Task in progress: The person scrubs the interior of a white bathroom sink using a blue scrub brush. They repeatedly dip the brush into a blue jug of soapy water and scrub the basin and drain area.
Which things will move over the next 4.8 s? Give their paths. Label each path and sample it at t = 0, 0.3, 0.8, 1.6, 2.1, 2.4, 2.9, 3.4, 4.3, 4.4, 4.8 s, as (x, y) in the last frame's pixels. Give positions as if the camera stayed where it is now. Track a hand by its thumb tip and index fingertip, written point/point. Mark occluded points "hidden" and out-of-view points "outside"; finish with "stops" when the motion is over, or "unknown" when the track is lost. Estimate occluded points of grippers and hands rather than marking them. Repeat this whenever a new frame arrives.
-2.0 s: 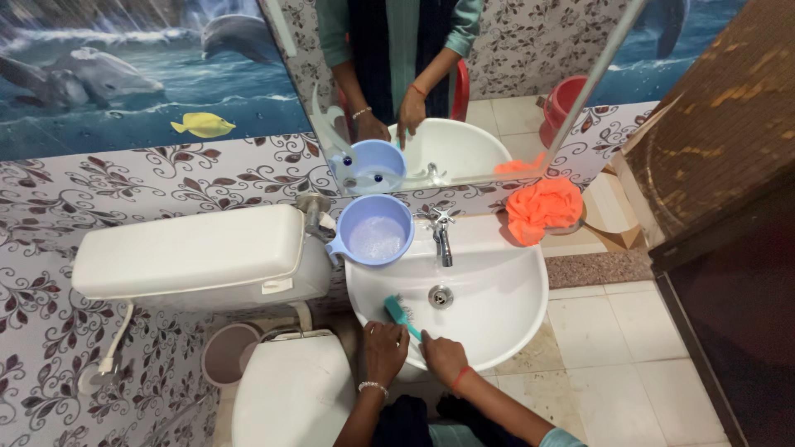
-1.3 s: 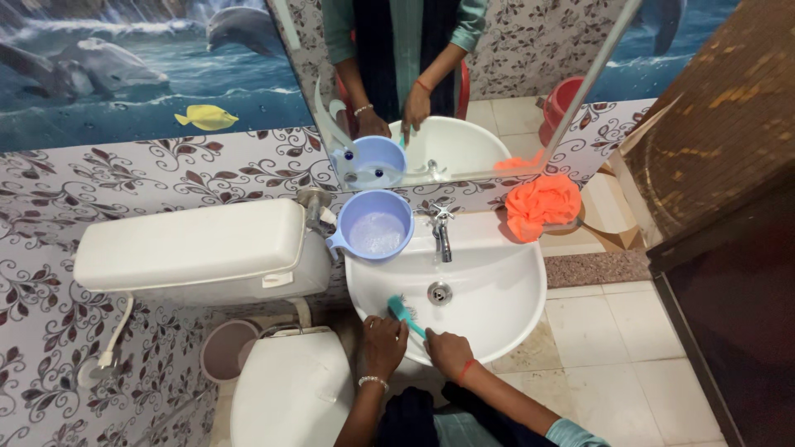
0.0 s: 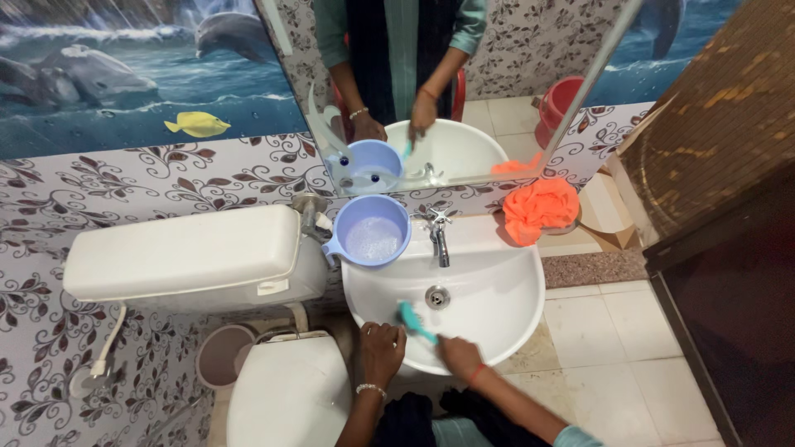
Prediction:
teal scrub brush: (417, 325) (453, 320) (408, 324) (420, 330) (421, 328) (455, 322) (403, 327) (456, 323) (409, 327) (403, 328) (479, 314)
right hand: (437, 346)/(438, 335) (474, 338)/(478, 338) (428, 350)/(432, 342) (445, 353)/(445, 342) (441, 347)/(443, 342) (484, 350)/(479, 338) (424, 354)/(426, 344) (484, 355)/(482, 339) (429, 354)/(431, 343) (426, 355)/(426, 343) (502, 340)/(505, 335)

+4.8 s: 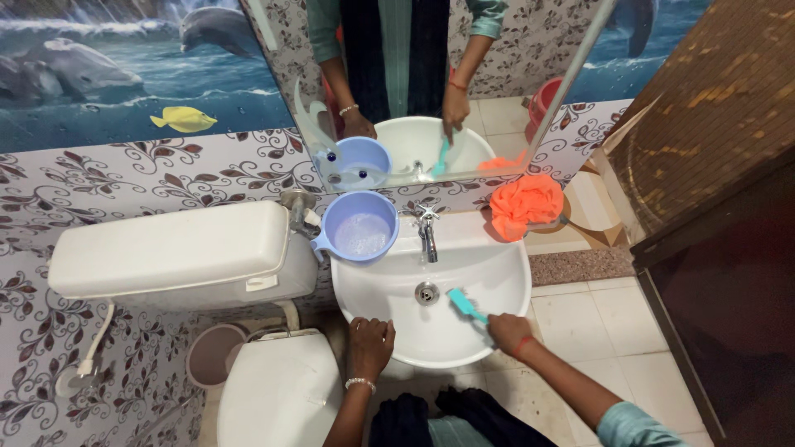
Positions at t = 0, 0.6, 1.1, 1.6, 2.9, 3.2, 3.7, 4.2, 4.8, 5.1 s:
teal scrub brush: (470, 308) (473, 305) (410, 322) (401, 320) (418, 318) (431, 317) (391, 315) (454, 305) (465, 302) (397, 318)
right hand: (492, 333)/(495, 329) (494, 329)/(497, 326) (433, 344)/(436, 337) (419, 342)/(422, 335) (434, 334)/(440, 336) (443, 334)/(450, 332) (412, 342)/(415, 333) (473, 322)/(476, 321) (481, 320)/(487, 321) (417, 341)/(421, 334)

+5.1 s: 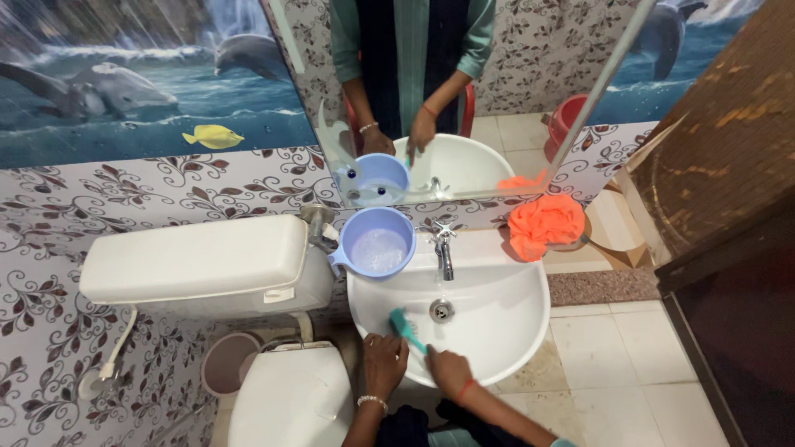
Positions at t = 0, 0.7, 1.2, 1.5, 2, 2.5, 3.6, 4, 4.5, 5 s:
teal scrub brush: (409, 333) (408, 329) (462, 327) (405, 332) (436, 333) (474, 326) (405, 336) (449, 325) (444, 329) (403, 328)
right hand: (429, 358)/(433, 350) (427, 355)/(430, 345) (482, 349)/(486, 350) (426, 362)/(430, 350) (457, 354)/(461, 351) (494, 349)/(496, 343) (425, 365)/(427, 352) (467, 349)/(471, 346) (468, 352)/(468, 346) (424, 356)/(427, 346)

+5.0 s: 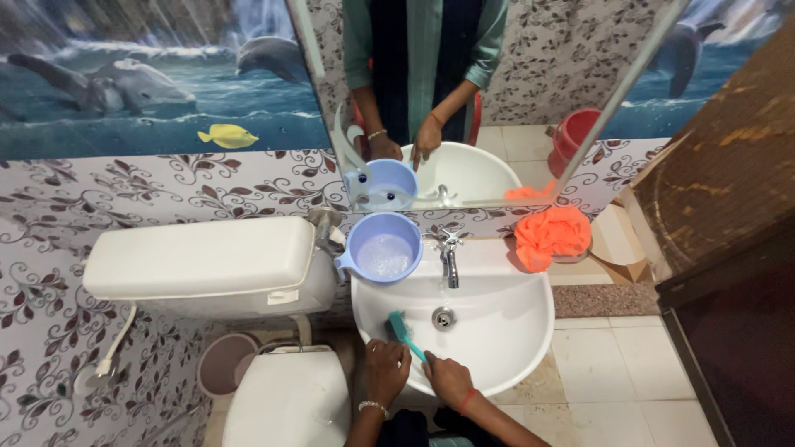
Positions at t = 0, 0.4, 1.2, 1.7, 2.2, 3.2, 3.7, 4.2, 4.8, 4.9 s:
teal scrub brush: (405, 337) (443, 337) (407, 337) (446, 336) (449, 335) (417, 335) (452, 326) (412, 331) (394, 327) (415, 328)
right hand: (426, 366)/(428, 356) (461, 361)/(463, 359) (426, 364)/(429, 355) (460, 361)/(464, 361) (464, 360)/(467, 359) (435, 360)/(438, 353) (471, 355)/(472, 340) (434, 358)/(430, 339) (417, 358)/(414, 343) (436, 353)/(432, 339)

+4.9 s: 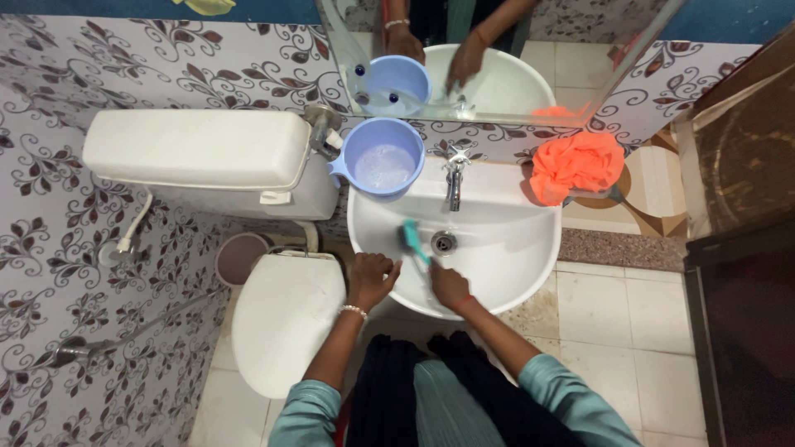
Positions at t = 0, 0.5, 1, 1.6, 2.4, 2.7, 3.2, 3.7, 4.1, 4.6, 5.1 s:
teal scrub brush: (415, 245) (392, 237) (442, 241) (452, 248) (450, 250) (394, 248) (414, 254) (455, 243) (408, 245) (401, 244) (451, 243)
left hand: (399, 264)/(389, 275) (390, 252)/(383, 262) stops
right hand: (431, 271)/(430, 258) (409, 267)/(409, 256) (457, 265)/(458, 256) (465, 273)/(467, 265) (460, 277)/(462, 268) (413, 288)/(414, 270) (429, 279)/(431, 264) (466, 269)/(470, 257) (423, 274)/(424, 260) (416, 273)/(419, 259) (462, 273)/(465, 259)

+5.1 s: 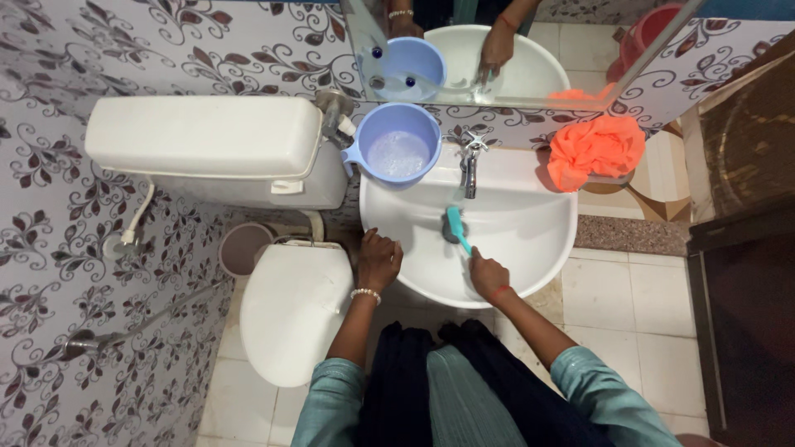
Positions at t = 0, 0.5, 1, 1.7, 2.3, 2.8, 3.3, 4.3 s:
teal scrub brush: (460, 232) (435, 227) (393, 219) (390, 222) (402, 224) (449, 231) (442, 233) (408, 222)
right hand: (472, 262)/(473, 248) (448, 256)/(448, 240) (410, 252)/(409, 238) (410, 259)/(410, 245) (417, 257)/(419, 243) (456, 259)/(458, 247) (456, 262)/(458, 251) (420, 251)/(422, 239)

